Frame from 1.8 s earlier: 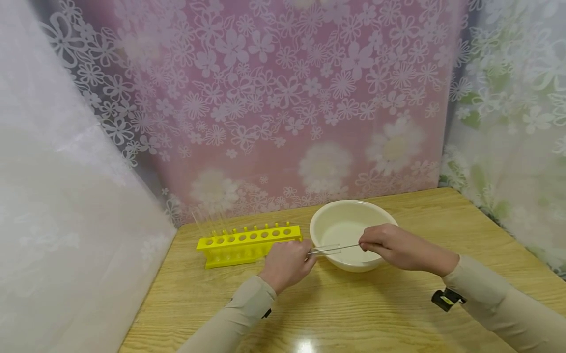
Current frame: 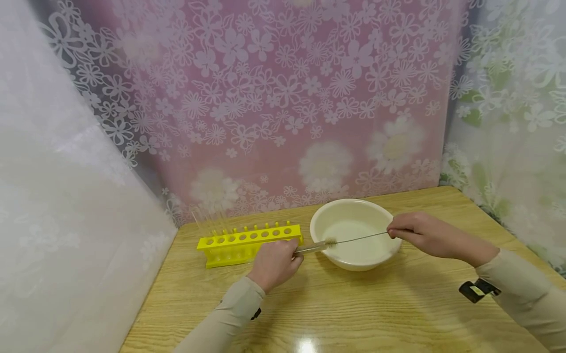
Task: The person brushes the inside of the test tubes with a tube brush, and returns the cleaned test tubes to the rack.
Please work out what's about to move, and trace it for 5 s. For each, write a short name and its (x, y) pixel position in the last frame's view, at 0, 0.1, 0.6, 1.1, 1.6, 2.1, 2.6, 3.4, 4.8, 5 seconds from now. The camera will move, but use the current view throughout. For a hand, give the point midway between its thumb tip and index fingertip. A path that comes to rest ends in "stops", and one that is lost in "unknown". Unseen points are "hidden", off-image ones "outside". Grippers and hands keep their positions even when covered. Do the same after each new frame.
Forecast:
wire tube brush: (343, 241) (345, 241) (358, 236) (344, 239) (328, 243) (311, 248) (300, 250) (300, 251) (325, 241) (336, 238)
right hand: (393, 236) (395, 235) (406, 229) (394, 230) (376, 235) (358, 240) (345, 242) (352, 247) (377, 234) (390, 230)

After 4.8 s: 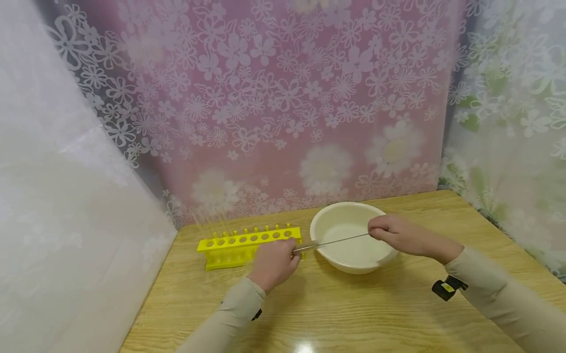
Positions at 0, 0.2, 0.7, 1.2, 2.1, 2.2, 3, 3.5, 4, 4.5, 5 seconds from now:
wire tube brush: (325, 243) (337, 240) (343, 238) (336, 238) (299, 251) (299, 251) (304, 255) (320, 248) (338, 241) (341, 237) (333, 239)
right hand: (377, 237) (390, 232) (395, 229) (385, 228) (344, 244) (344, 245) (359, 246) (373, 238) (389, 228) (390, 226) (381, 228)

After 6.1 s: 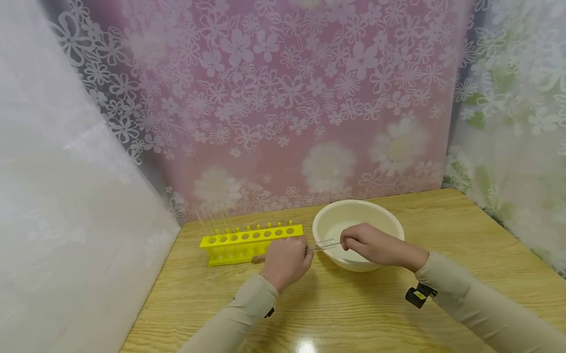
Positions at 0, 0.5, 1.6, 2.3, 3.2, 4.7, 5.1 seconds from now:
wire tube brush: (302, 250) (313, 247) (357, 229) (375, 215) (385, 218) stops
clear glass test tube: (293, 251) (291, 252) (275, 253) (274, 253) (291, 240) (295, 233) (295, 233)
left hand: (310, 251) (303, 251) (289, 253) (290, 254) (305, 244) (311, 237) (312, 236)
right hand: (350, 244) (367, 236) (406, 215) (429, 211) (440, 215) stops

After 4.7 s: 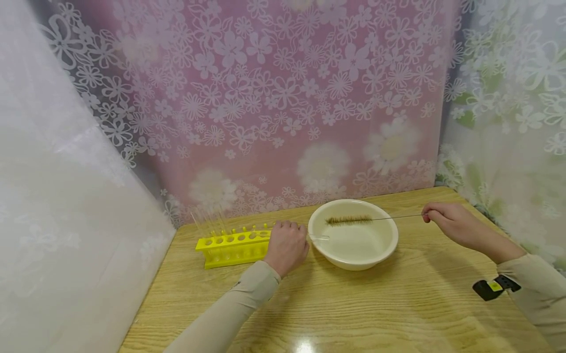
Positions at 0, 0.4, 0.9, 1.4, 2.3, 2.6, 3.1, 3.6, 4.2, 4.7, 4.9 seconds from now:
clear glass test tube: (291, 233) (291, 232) (293, 231) (295, 230) (282, 216) (273, 209) (265, 202) (266, 201) (272, 210) stops
left hand: (307, 236) (307, 236) (308, 236) (308, 232) (300, 219) (289, 208) (280, 204) (280, 205) (287, 208) (287, 215) (287, 216)

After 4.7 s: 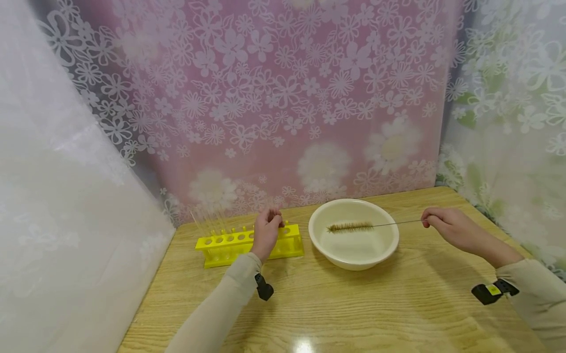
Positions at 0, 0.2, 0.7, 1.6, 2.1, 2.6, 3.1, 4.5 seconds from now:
wire tube brush: (378, 225) (379, 226) (379, 226) (375, 231) (375, 235) (375, 236) (376, 237) (375, 228)
left hand: (287, 215) (287, 215) (287, 215) (279, 220) (275, 231) (264, 238) (247, 234) (232, 230)
right hand: (429, 220) (429, 220) (429, 220) (421, 223) (418, 225) (420, 227) (421, 228) (423, 221)

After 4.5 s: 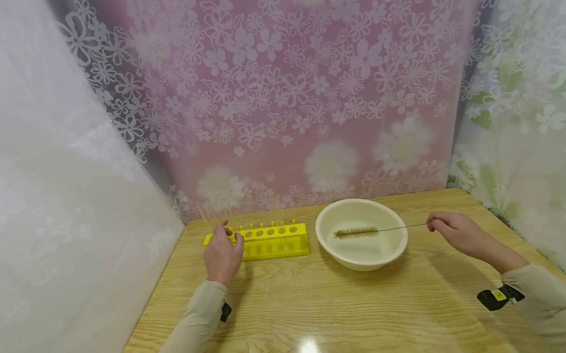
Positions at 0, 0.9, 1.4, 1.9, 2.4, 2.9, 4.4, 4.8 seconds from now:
clear glass test tube: (227, 214) (227, 214) (226, 204) (232, 201) (254, 216) (277, 233) (297, 244) (298, 243)
left hand: (240, 228) (240, 223) (238, 213) (243, 207) (268, 218) (290, 230) (314, 242) (316, 241)

